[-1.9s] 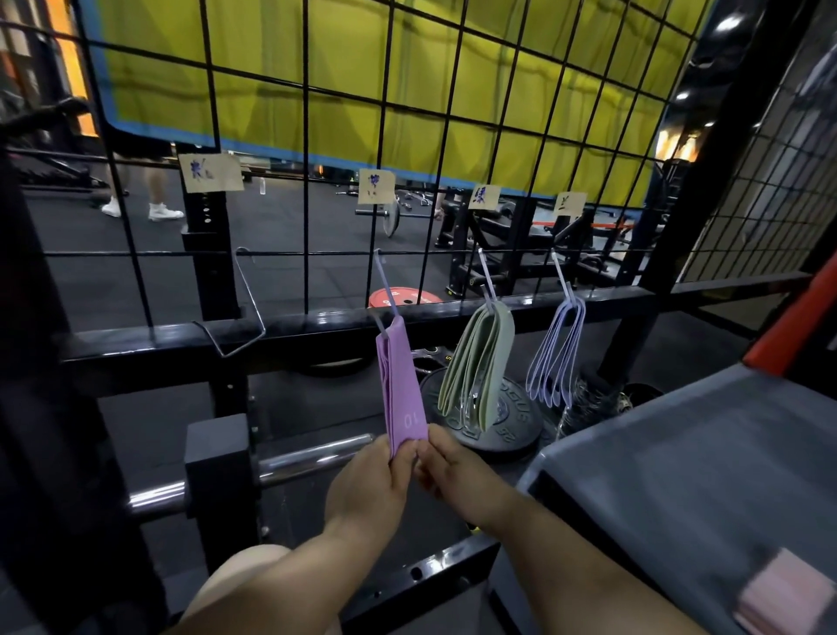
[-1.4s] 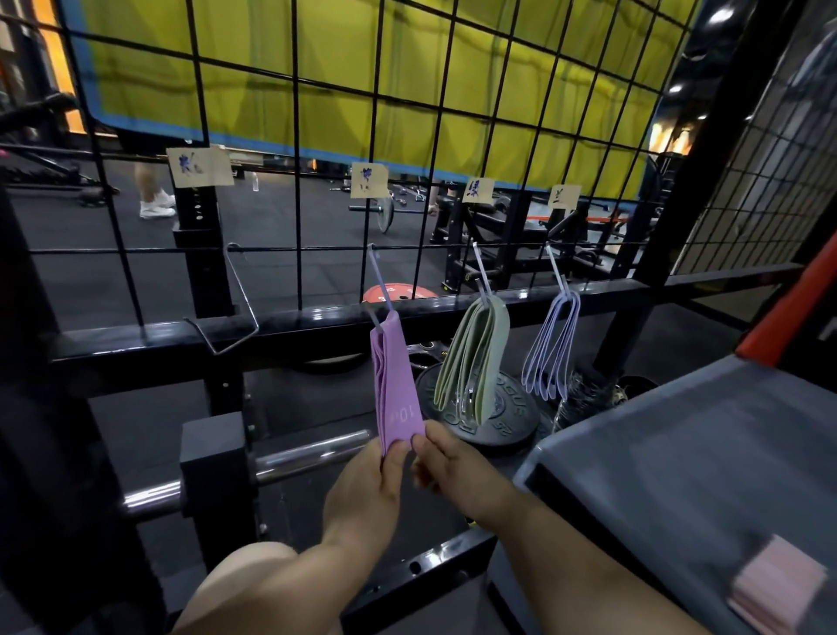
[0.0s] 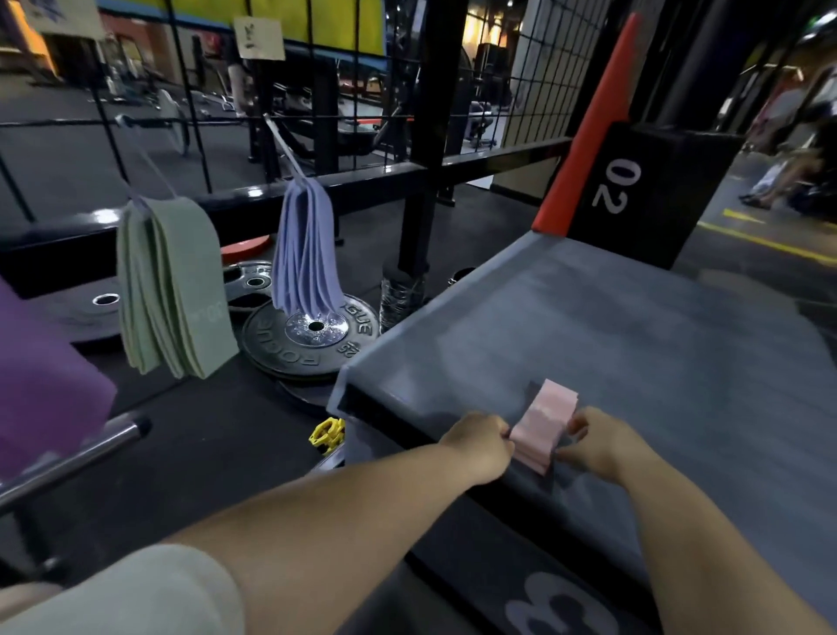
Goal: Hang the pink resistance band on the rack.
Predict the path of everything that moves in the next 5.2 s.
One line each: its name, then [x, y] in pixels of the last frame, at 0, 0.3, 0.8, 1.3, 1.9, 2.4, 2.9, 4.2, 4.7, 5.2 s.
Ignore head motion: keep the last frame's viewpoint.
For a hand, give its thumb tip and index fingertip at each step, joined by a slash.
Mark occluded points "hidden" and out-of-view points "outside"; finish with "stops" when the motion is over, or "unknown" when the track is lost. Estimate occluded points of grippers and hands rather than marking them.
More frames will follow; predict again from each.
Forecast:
pink resistance band: [544, 422] [546, 424] [523, 410] [346, 416] hidden hidden hidden hidden hidden hidden
left hand: [510, 437]/[506, 435] [515, 423]/[512, 411] [505, 378]/[502, 357] [425, 349]/[421, 331] [221, 345]/[209, 338] outside unknown
right hand: [553, 456]/[564, 443] [549, 442]/[562, 421] [527, 400]/[539, 369] [436, 369]/[448, 358] [182, 337]/[225, 320] outside unknown

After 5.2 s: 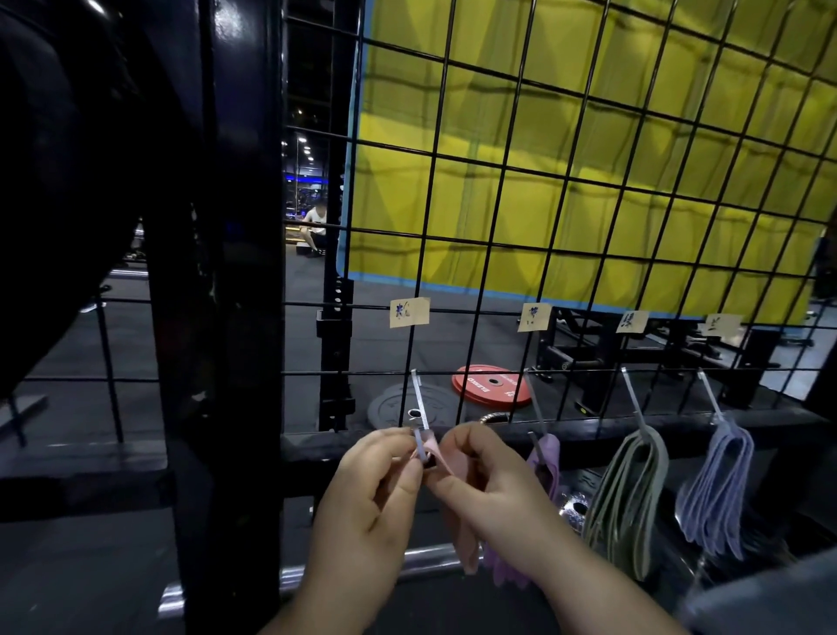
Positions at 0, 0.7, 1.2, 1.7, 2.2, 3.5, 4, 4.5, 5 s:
pink resistance band: [447, 482] [434, 515] [437, 528] [447, 541] [449, 533] [446, 528] [422, 528] stops
left hand: [427, 459]/[442, 439] [415, 457]/[432, 443] [433, 467]/[440, 447] [442, 504]/[438, 487] [459, 546]/[460, 544] [478, 601]/outside outside outside outside
right hand: [426, 472]/[442, 466] [440, 472]/[433, 469] [443, 477]/[439, 496] [449, 507]/[433, 524] [469, 578]/[456, 599] [516, 607]/outside outside outside outside

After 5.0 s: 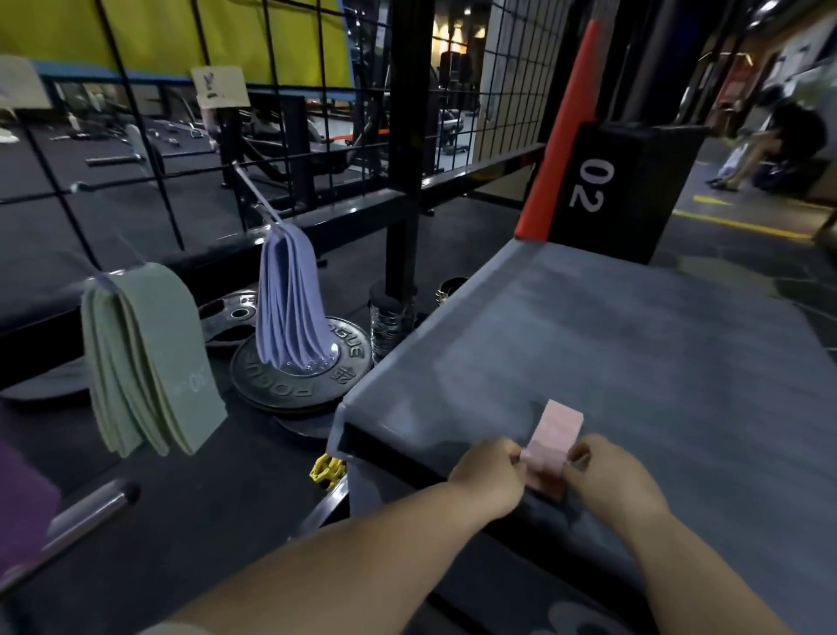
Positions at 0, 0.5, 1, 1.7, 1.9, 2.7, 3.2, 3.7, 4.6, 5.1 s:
pink resistance band: [551, 445] [509, 429] [391, 414] outside outside outside outside outside outside outside
left hand: [522, 457]/[521, 451] [497, 404]/[505, 382] [362, 387]/[388, 359] outside unknown
right hand: [563, 463]/[570, 455] [520, 428]/[529, 407] [375, 405]/[400, 409] outside unknown

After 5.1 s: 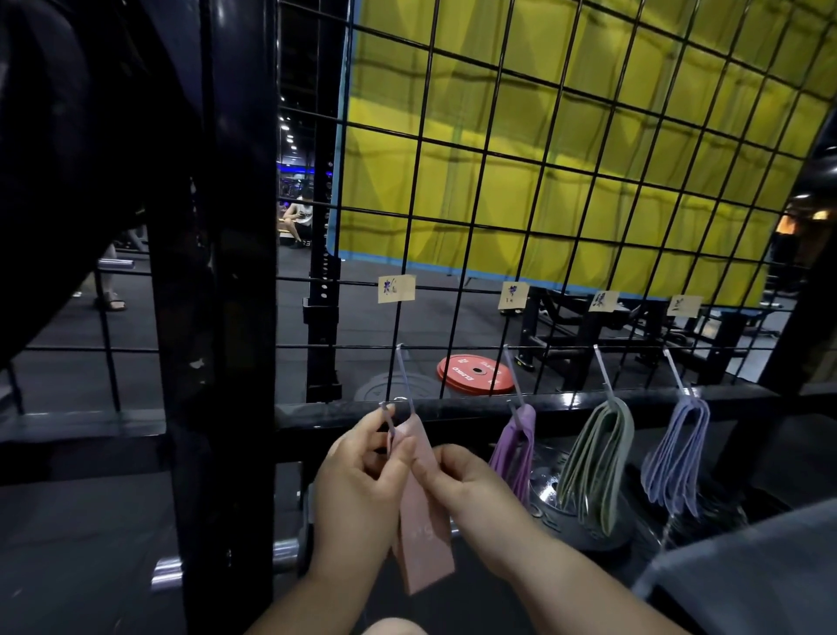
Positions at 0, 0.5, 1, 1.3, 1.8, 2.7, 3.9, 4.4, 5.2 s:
pink resistance band: [421, 504] [415, 493] [421, 490] [421, 486] [421, 489] [397, 493] stops
pink resistance band: hidden hidden hidden hidden hidden outside outside outside [709, 555]
left hand: [413, 437]/[405, 411] [423, 478]/[407, 487] [445, 520]/[433, 505] [440, 530]/[448, 564] [445, 559]/[459, 557] [647, 581]/outside outside outside [692, 533]/[665, 516]
right hand: [411, 454]/[409, 475] [424, 496]/[417, 518] [440, 521]/[428, 532] [446, 529]/[447, 567] [448, 539]/[447, 569] [657, 586]/outside outside outside [692, 553]/[711, 532]

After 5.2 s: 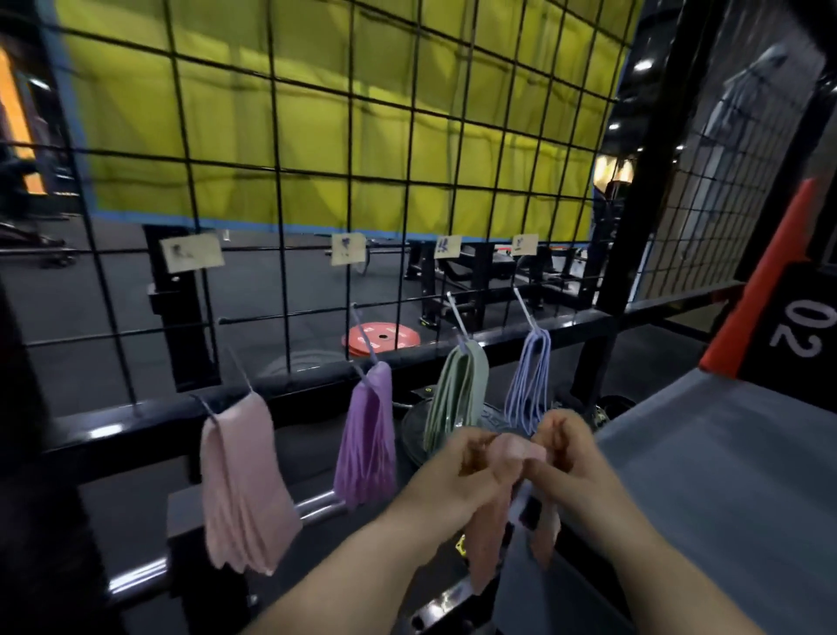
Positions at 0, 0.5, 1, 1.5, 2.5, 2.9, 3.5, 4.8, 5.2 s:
pink resistance band: [507, 471] [377, 442] [129, 413] [90, 387] [177, 450] [193, 481] [212, 474] [196, 483] [163, 477]
left hand: [521, 450]/[506, 440] [419, 451]/[390, 464] [225, 408]/[227, 428] [154, 410]/[161, 414] [218, 458]/[243, 429] [226, 437]/[211, 401] [231, 418]/[251, 398] [212, 382]/[232, 380] [176, 379]/[207, 378]
right hand: [521, 468]/[538, 445] [422, 437]/[456, 430] [280, 446]/[285, 396] [199, 374]/[211, 374] [268, 393]/[273, 412] [249, 387]/[244, 411] [239, 391]/[229, 413] [238, 385]/[218, 409] [222, 376]/[203, 400]

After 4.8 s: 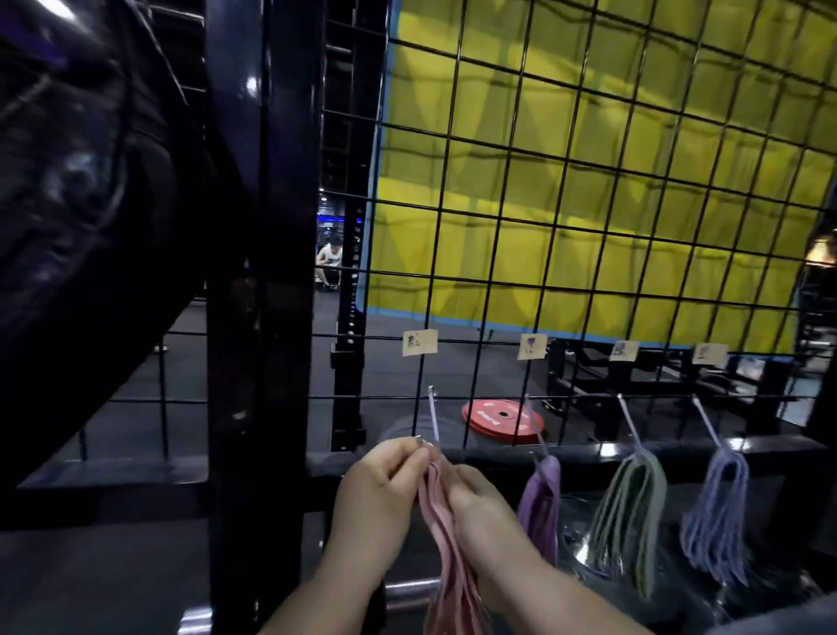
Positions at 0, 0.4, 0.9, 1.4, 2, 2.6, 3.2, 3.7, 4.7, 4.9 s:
pink resistance band: [449, 543] [444, 536] [450, 562] [456, 561] [460, 560] [455, 559] [451, 559] [444, 538] [434, 539] [438, 504]
left hand: [424, 450]/[438, 452] [405, 444]/[427, 448] [416, 464]/[437, 465] [419, 494]/[441, 471] [422, 488]/[449, 461] [426, 487]/[445, 464] [446, 503]/[421, 464] [479, 536]/[443, 520] [441, 551]/[384, 508] [449, 536]/[432, 511]
right hand: [434, 454]/[414, 472] [427, 445]/[410, 463] [434, 460]/[418, 485] [436, 474]/[413, 491] [428, 484]/[419, 484] [448, 481]/[423, 491] [449, 507]/[427, 516] [458, 547]/[431, 548] [450, 570]/[474, 595] [488, 540]/[511, 566]

